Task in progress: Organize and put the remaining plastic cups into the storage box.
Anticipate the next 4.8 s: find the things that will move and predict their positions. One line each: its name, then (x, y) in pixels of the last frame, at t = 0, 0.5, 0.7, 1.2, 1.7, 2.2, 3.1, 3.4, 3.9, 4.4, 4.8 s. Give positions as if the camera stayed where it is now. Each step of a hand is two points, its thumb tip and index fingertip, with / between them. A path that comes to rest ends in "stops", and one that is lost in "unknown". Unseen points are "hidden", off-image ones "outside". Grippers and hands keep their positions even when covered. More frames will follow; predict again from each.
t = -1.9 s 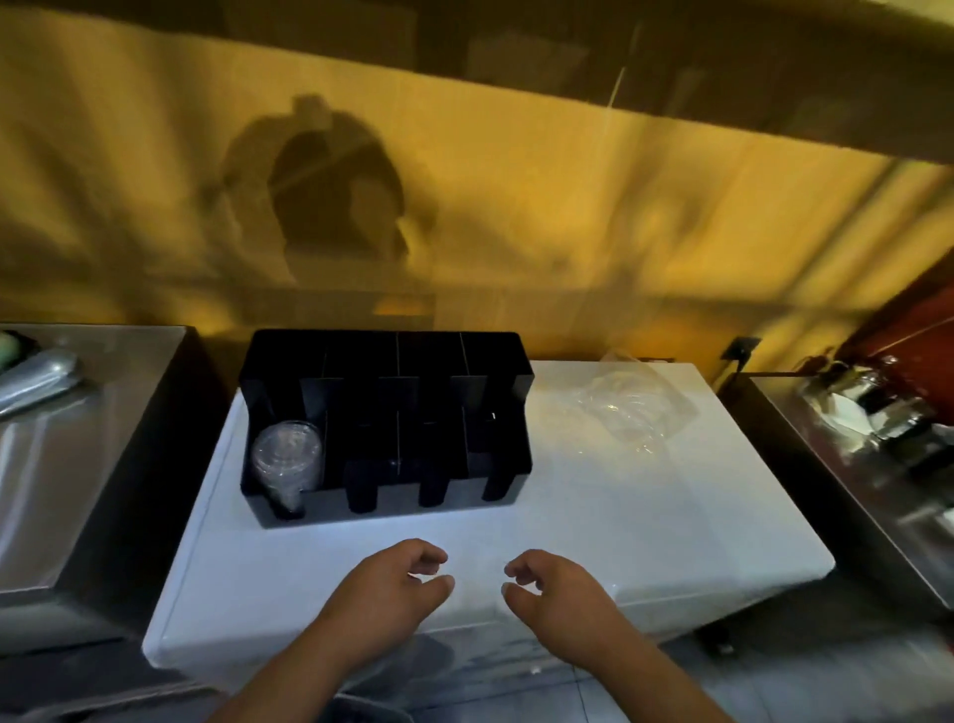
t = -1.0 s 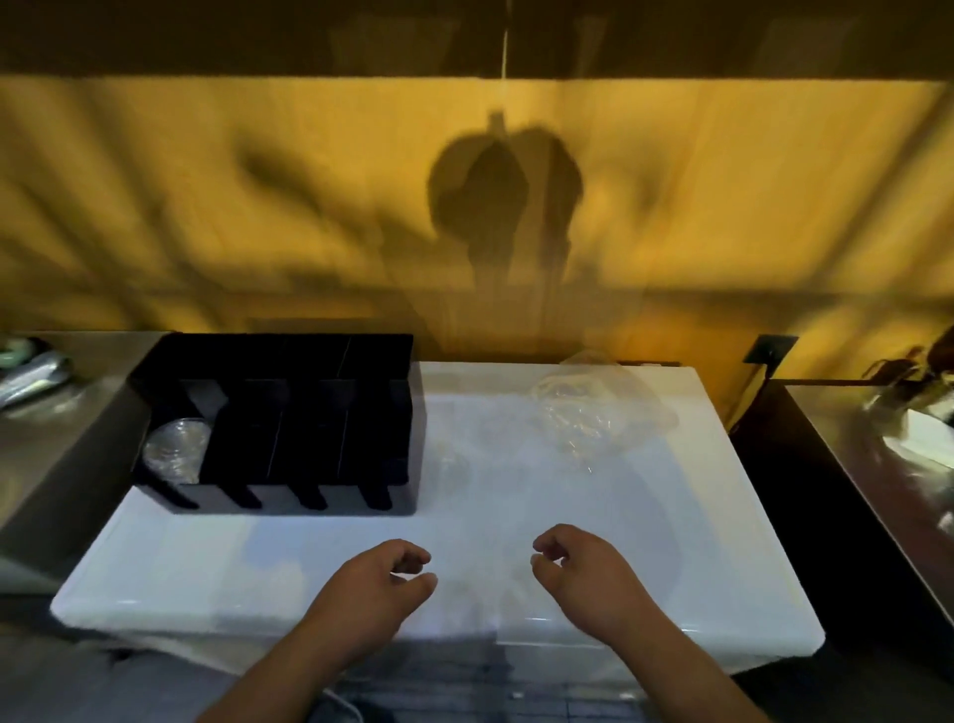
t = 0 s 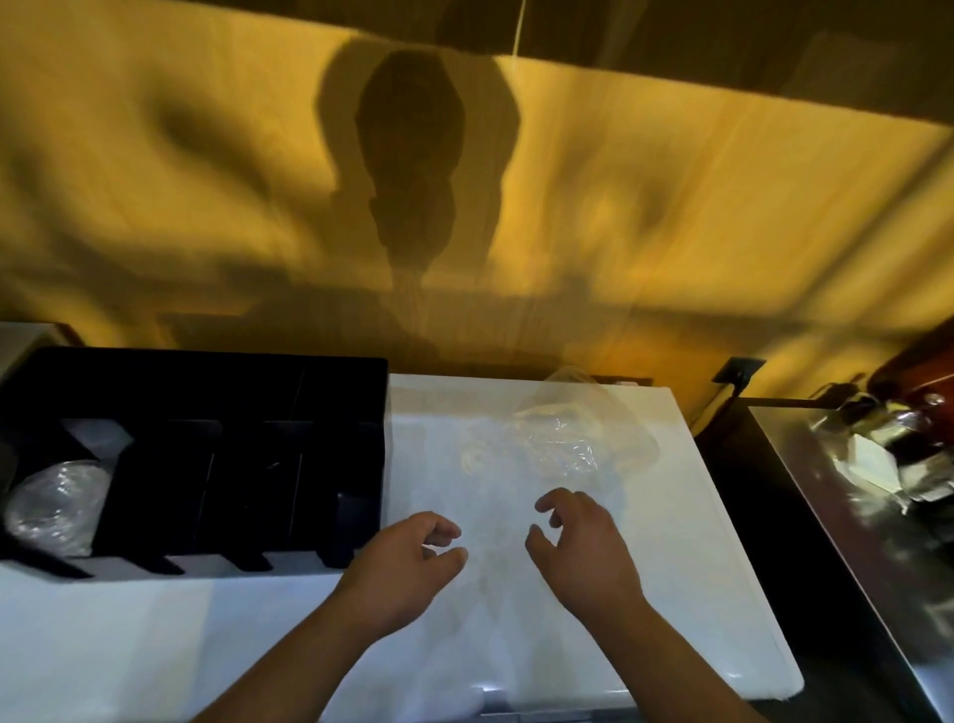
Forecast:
clear plastic bag: (574, 438) (569, 438) (591, 448) (619, 454) stops
clear plastic cup lid stack: (480, 456) (480, 456) (480, 456) (480, 456) (480, 456) (475, 506) (445, 501) (449, 505) (447, 502) (451, 494) (446, 500)
clear plastic cup lid: hidden hidden hidden hidden (477, 440) (477, 440) (485, 435) (484, 465) hidden hidden hidden
clear plastic cup lid: hidden hidden hidden hidden hidden (533, 418) (533, 418) (533, 418) (533, 418) (528, 425) (480, 453)
left hand: (463, 542)/(457, 529) (512, 497)/(506, 489) (559, 482)/(552, 474) (586, 483)/(578, 477) (472, 499)/(465, 491) (466, 494)/(450, 489) (431, 484)/(443, 477) (443, 471)/(464, 472) (452, 478)/(457, 475) (452, 476)/(456, 472) (448, 469)/(465, 469)
right hand: (531, 524)/(536, 505) (597, 496)/(593, 486) (650, 507)/(651, 500) (643, 490)/(637, 479) (494, 515)/(491, 476) (471, 524)/(483, 473) (470, 456)/(484, 406) (464, 490)/(469, 431) (481, 452)/(481, 426) (525, 460)/(512, 419) (467, 492)/(457, 428)

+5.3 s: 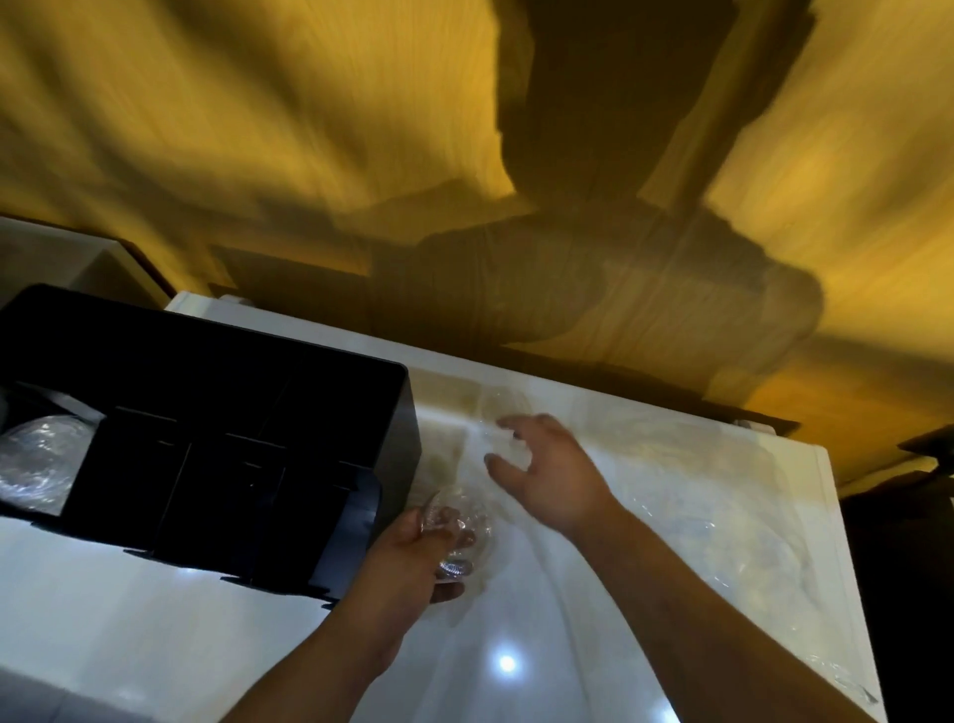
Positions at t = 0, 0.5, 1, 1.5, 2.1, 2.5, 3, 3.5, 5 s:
clear plastic cup lid stack: (456, 532) (459, 525) (486, 537) (482, 563) (422, 589) (421, 597) (464, 578) (482, 624) outside
clear plastic cup lid: (504, 411) (495, 408) (509, 543) (495, 562) hidden hidden hidden hidden hidden
clear plastic cup lid: (429, 508) (429, 508) (429, 508) (429, 508) (429, 508) (436, 532) (518, 570) hidden hidden
left hand: (456, 524)/(464, 513) (458, 522)/(465, 511) (472, 520)/(490, 517) (478, 554)/(478, 540) (410, 582)/(413, 567) (408, 591)/(409, 577) (468, 575)/(470, 564) (444, 572)/(473, 588) outside
right hand: (483, 459)/(494, 415) (481, 434)/(499, 375) (477, 575)/(502, 493) (488, 574)/(505, 507) (422, 606)/(429, 517) (428, 601)/(423, 530) (488, 642)/(517, 543) (440, 700)/(461, 598) outside

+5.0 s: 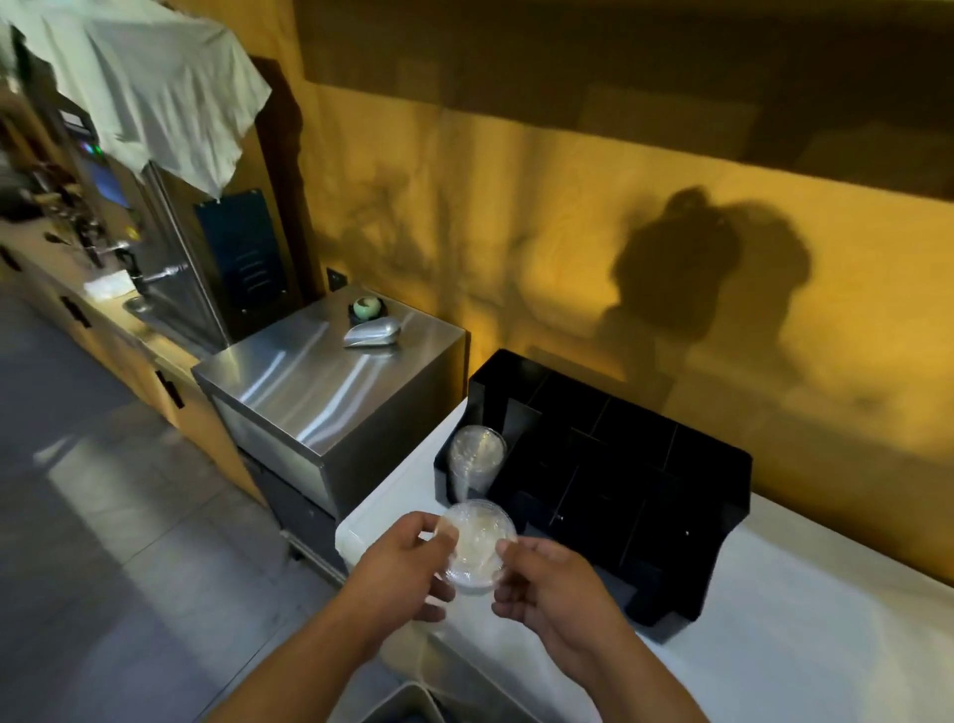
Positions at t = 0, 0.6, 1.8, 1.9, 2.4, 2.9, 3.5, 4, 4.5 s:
clear plastic cup lid stack: (475, 543) (501, 504) (481, 441) stops
left hand: (451, 524)/(453, 535) (481, 481)/(481, 497) (472, 426)/(468, 414) (471, 430)/(471, 423) (470, 453)/(474, 427) (467, 481)/(475, 427) (469, 480)/(477, 420) (436, 444)/(438, 431) (446, 495)/(448, 495)
right hand: (499, 548)/(493, 554) (521, 502)/(521, 519) (493, 450)/(506, 437) (491, 451)/(499, 439) (472, 457)/(495, 434) (471, 462)/(497, 431) (471, 460)/(497, 428) (475, 448)/(498, 441) (487, 526)/(494, 535)

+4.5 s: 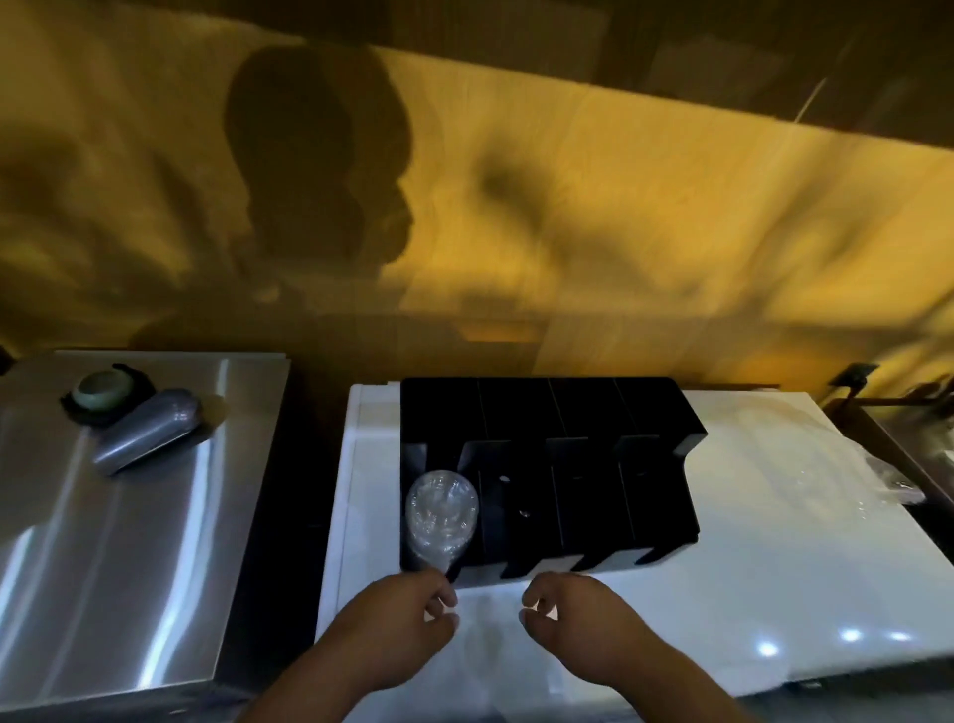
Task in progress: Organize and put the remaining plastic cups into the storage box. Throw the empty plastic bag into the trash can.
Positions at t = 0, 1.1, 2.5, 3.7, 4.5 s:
left hand: (460, 611)/(455, 606) (900, 644)/(876, 646) (825, 440)/(817, 445) (796, 464)/(774, 453) (790, 441)/(790, 435)
right hand: (525, 607)/(528, 606) outside/(943, 678) (914, 464)/(909, 468) (864, 459)/(866, 458) (886, 434)/(864, 425)

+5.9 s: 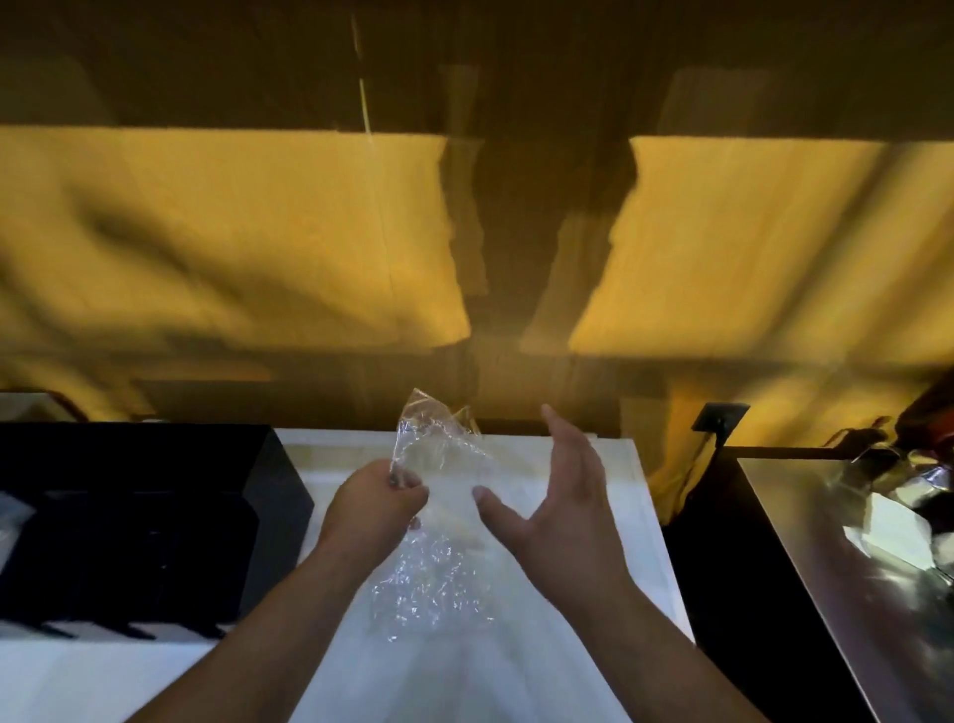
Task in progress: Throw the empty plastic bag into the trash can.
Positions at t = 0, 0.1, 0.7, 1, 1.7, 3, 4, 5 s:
clear plastic bag: (432, 522) (446, 520) (331, 577) (167, 646) outside outside outside outside
left hand: (423, 491)/(421, 499) (436, 493)/(434, 495) (279, 594)/(284, 603) (113, 693)/(100, 694) outside outside outside outside
right hand: (477, 486)/(549, 409) (481, 487)/(552, 434) (372, 528)/(355, 530) (235, 648)/(243, 633) outside outside outside outside

